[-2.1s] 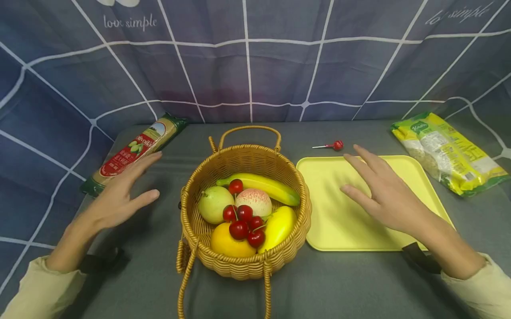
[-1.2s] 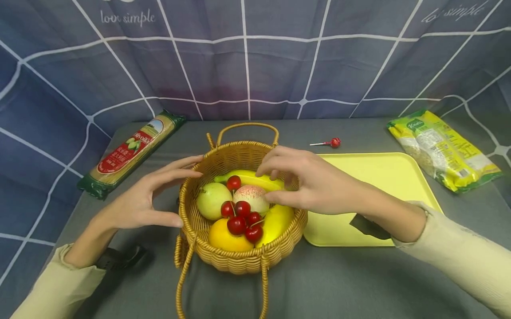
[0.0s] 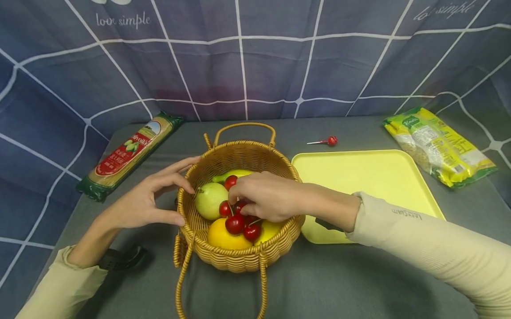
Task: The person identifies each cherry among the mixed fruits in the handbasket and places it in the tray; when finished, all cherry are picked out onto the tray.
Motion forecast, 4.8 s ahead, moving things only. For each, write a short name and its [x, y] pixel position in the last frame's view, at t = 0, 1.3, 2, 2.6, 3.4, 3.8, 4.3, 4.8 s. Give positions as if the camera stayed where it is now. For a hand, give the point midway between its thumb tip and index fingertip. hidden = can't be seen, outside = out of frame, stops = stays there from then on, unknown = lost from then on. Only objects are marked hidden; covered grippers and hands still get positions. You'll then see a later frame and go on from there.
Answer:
dark red cherry: [240, 206] [264, 169] [351, 160] [365, 180] [363, 182] stops
right hand: [235, 214] [265, 175] [350, 161] [362, 180] [363, 183] [362, 178] [350, 177] [294, 193]

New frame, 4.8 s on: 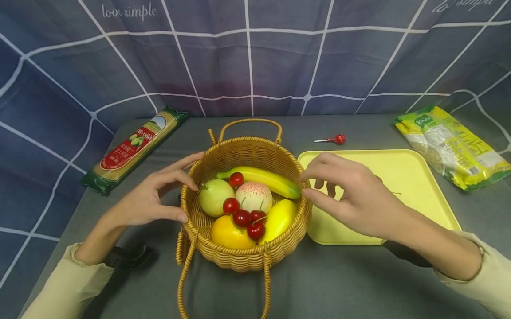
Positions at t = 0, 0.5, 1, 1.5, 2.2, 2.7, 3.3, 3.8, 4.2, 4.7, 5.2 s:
dark red cherry: [241, 218] [241, 218] [241, 218] [242, 219] [254, 191] [327, 177] [378, 205] stops
right hand: [302, 193] [241, 214] [233, 223] [235, 228] [249, 196] [325, 179] [373, 208] [376, 212] [375, 212] [367, 204] [316, 206]

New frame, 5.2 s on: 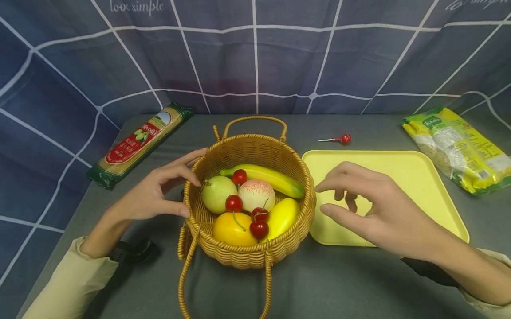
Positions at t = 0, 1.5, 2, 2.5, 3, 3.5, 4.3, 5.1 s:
dark red cherry: [259, 229] [256, 230] [249, 215] [265, 197] [332, 177] [399, 177] [405, 190] [407, 191]
right hand: [321, 205] [257, 236] [243, 221] [259, 202] [332, 183] [399, 178] [405, 189] [349, 190]

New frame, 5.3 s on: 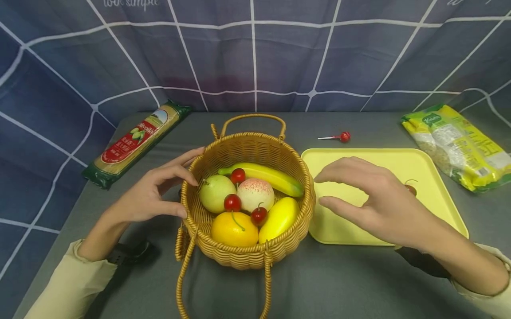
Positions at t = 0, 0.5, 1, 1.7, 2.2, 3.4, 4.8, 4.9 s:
dark red cherry: [259, 216] [259, 216] [256, 216] [253, 214] [256, 203] [405, 197] [405, 207] [405, 207]
right hand: [318, 196] [256, 208] [255, 222] [253, 220] [251, 209] [408, 196] [409, 195] [398, 195]

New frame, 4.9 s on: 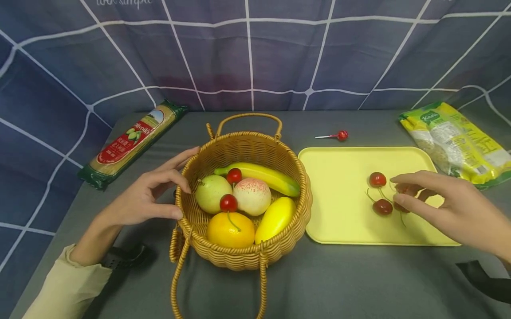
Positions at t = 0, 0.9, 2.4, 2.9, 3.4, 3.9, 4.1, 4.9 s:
dark red cherry: [228, 204] [228, 204] [228, 204] [239, 197] [326, 172] [371, 191] [374, 198] [360, 198]
right hand: [395, 194] [281, 199] [220, 208] [232, 201] [325, 180] [370, 193] [372, 200] [371, 196]

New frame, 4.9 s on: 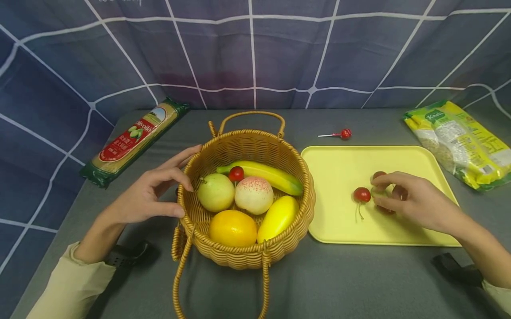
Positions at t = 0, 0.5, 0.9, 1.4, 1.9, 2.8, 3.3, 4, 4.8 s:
right hand: [375, 196] [350, 180] [268, 172] [230, 182] [229, 185] [231, 179] [233, 186] [228, 180] [235, 185]

